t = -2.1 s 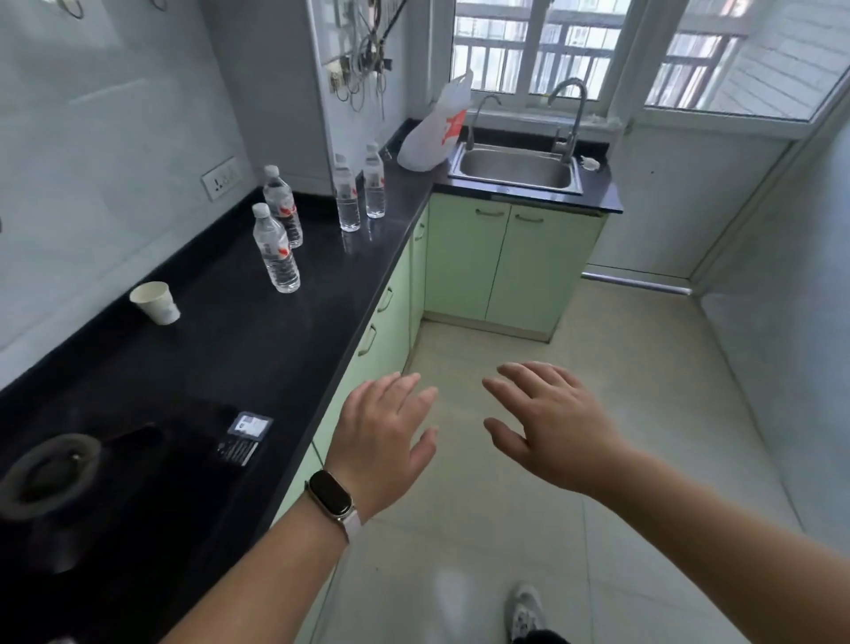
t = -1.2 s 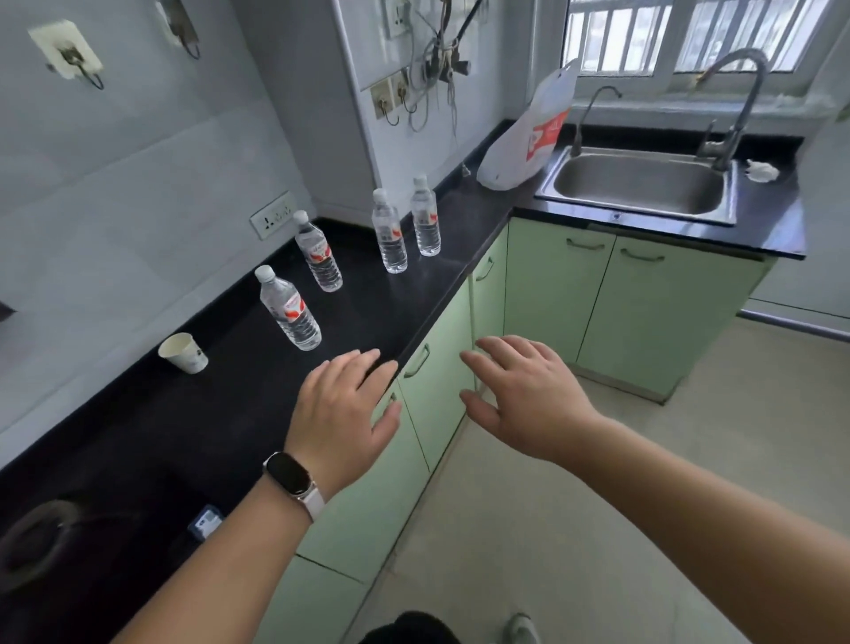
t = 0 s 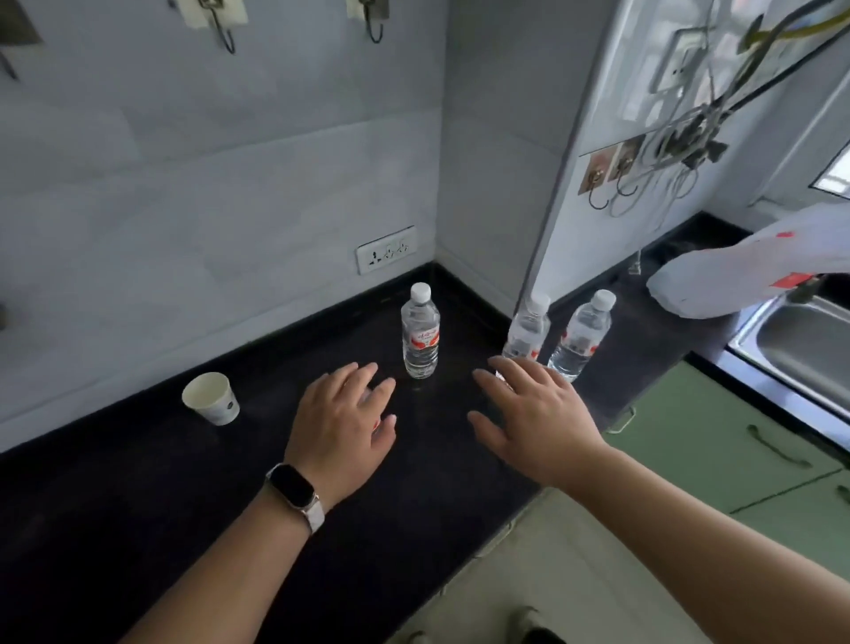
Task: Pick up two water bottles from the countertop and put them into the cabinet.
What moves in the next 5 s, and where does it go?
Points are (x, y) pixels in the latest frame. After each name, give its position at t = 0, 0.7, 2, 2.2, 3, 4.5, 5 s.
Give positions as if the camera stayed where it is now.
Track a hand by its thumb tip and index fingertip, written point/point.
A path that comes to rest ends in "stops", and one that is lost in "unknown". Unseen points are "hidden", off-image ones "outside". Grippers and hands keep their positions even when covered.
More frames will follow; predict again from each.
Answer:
clear water bottle with red and white label: (358, 419) (357, 417) (356, 473) (354, 538) outside hidden hidden
clear water bottle with red and white label: (421, 332) (421, 332) (420, 364) (404, 399) outside hidden hidden
left hand: (386, 415)/(381, 386) (369, 405)/(347, 383) (393, 455)/(349, 449) (397, 508)/(345, 520) outside unknown
right hand: (476, 415)/(485, 379) (429, 317)/(439, 290) (418, 377)/(415, 338) (406, 415)/(391, 372) outside unknown

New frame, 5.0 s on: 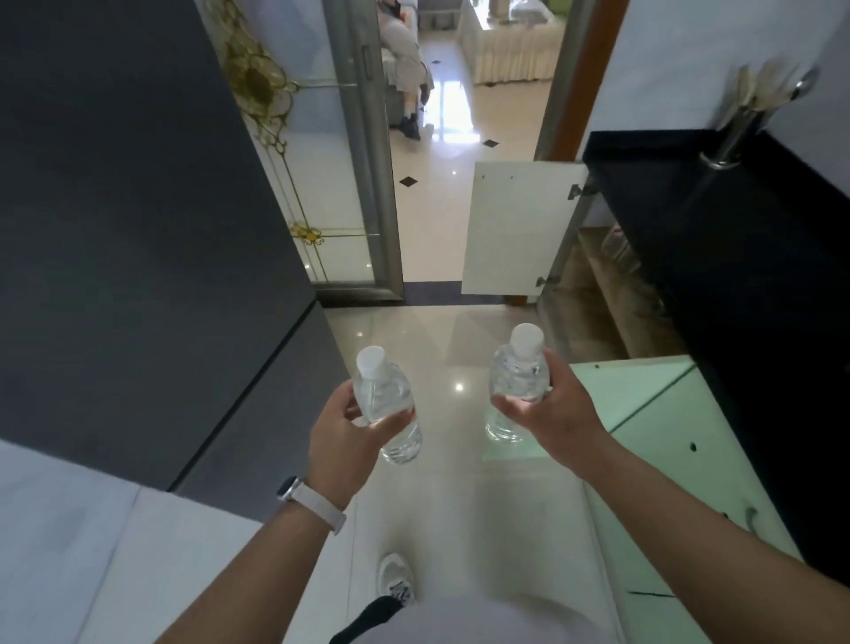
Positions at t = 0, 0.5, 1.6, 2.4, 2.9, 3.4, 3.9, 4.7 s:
clear water bottle with red and white label: (388, 405) (353, 315) (511, 169) (551, 161) (568, 192) (571, 260) (594, 259) (620, 253)
clear water bottle with red and white label: (517, 384) (457, 312) (575, 190) (584, 196) (590, 225) (588, 280) (610, 287) (642, 281)
left hand: (411, 414)/(385, 390) (372, 328)/(354, 306) (516, 188)/(509, 167) (551, 171)/(561, 163) (561, 208)/(572, 191) (569, 269)/(578, 259) (592, 266)/(604, 255) (624, 255)/(636, 245)
right hand: (490, 400)/(514, 357) (431, 324)/(458, 290) (556, 192)/(581, 177) (569, 190)/(602, 193) (577, 217)/(606, 225) (576, 277)/(597, 277) (600, 281)/(622, 283) (637, 267)/(664, 272)

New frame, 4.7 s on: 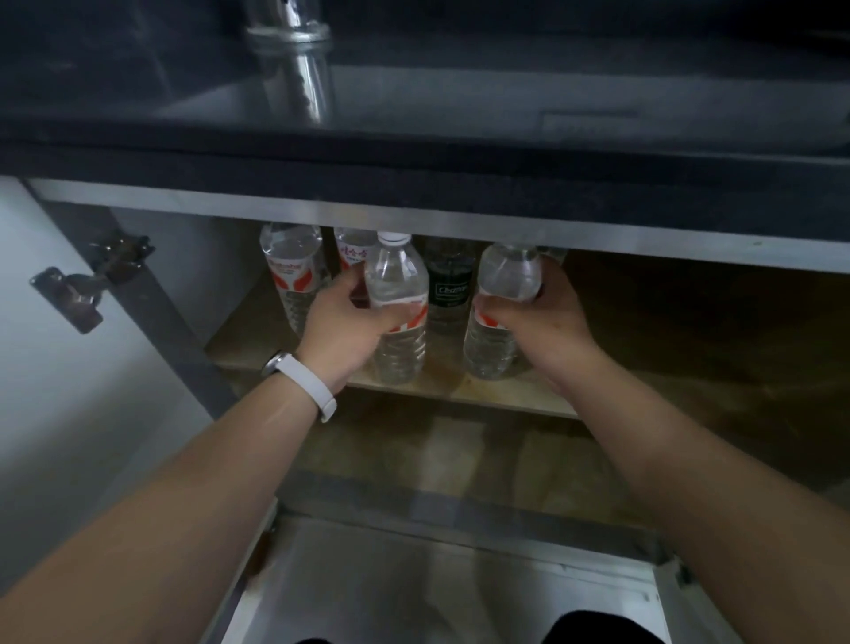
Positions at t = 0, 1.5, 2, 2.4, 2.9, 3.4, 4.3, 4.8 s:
left hand: (417, 302)/(397, 265) (423, 424)/(421, 371) (522, 309)/(499, 228) unknown
right hand: (472, 295)/(511, 255) (495, 430)/(501, 378) unknown

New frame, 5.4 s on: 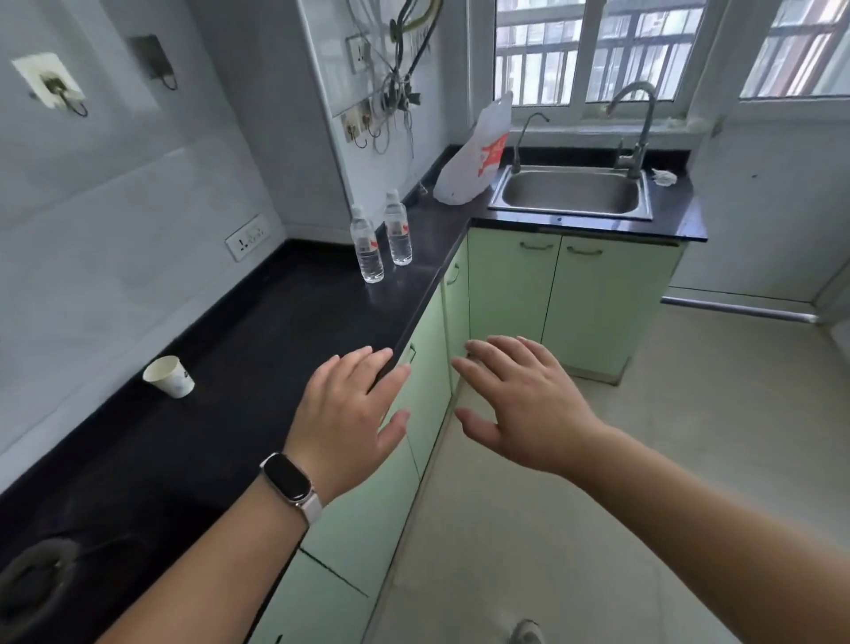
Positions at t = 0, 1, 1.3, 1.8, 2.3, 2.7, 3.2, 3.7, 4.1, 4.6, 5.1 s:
clear water bottle with red and white label: (367, 247) (367, 247) (367, 247) (367, 247) (367, 247) (362, 247) (362, 252) (361, 251) (366, 253) (393, 279) (435, 344)
clear water bottle with red and white label: (398, 230) (398, 230) (398, 230) (398, 230) (398, 230) (395, 230) (393, 234) (389, 234) (384, 229) (385, 251) (408, 293)
left hand: (399, 410)/(396, 368) (412, 259)/(407, 245) (389, 243)/(384, 230) (384, 234)/(375, 229) (384, 233)/(368, 230) (377, 237)/(355, 242) (376, 242)/(355, 233) (374, 236)/(354, 232) (379, 234)/(360, 235) (404, 257)/(384, 268) (443, 314)/(428, 334)
right hand: (462, 411)/(464, 366) (453, 246)/(454, 229) (425, 224)/(425, 209) (417, 210)/(413, 199) (424, 201)/(416, 199) (404, 212)/(396, 206) (395, 229)/(383, 215) (390, 227)/(379, 216) (390, 218)/(374, 209) (402, 236)/(378, 227) (433, 276)/(402, 270)

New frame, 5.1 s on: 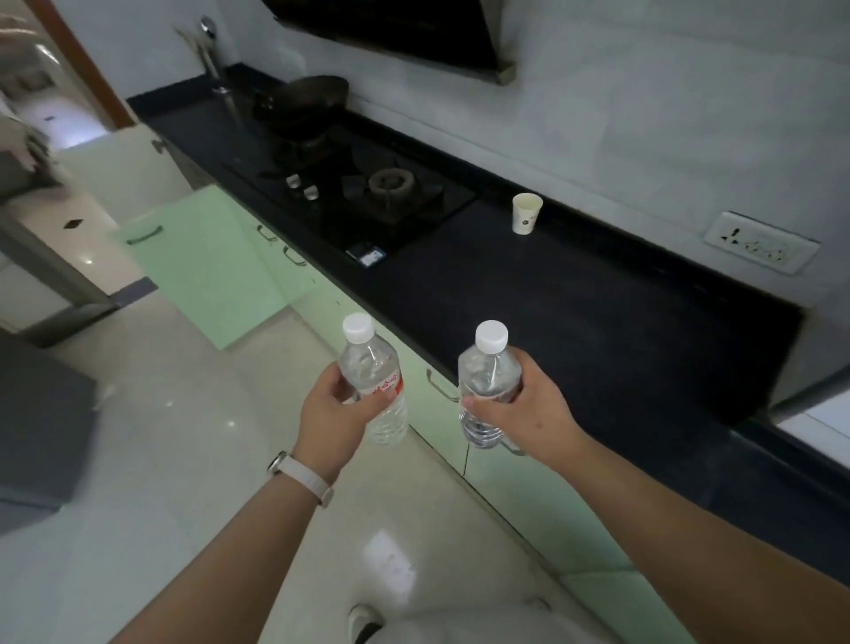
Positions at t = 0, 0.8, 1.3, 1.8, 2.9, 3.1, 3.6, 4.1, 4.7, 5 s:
clear water bottle with red and white label: (375, 380) (54, 428) (13, 367) outside outside outside outside (0, 139) (38, 128) (54, 134)
clear water bottle with red and white label: (487, 385) (184, 381) (132, 318) (108, 259) outside outside (17, 163) (64, 142) (66, 127) (75, 131)
left hand: (394, 393)/(369, 360) (78, 433)/(52, 415) (39, 370)/(10, 358) (13, 293)/outside outside outside outside outside/(7, 136) (31, 130)/(38, 123) (45, 138)/(52, 129)
right hand: (465, 404)/(485, 357) (126, 410)/(146, 360) (84, 331)/(102, 294) (64, 260)/(82, 237) outside outside outside (29, 133)/(50, 124) (36, 115)/(60, 112) (46, 118)/(72, 117)

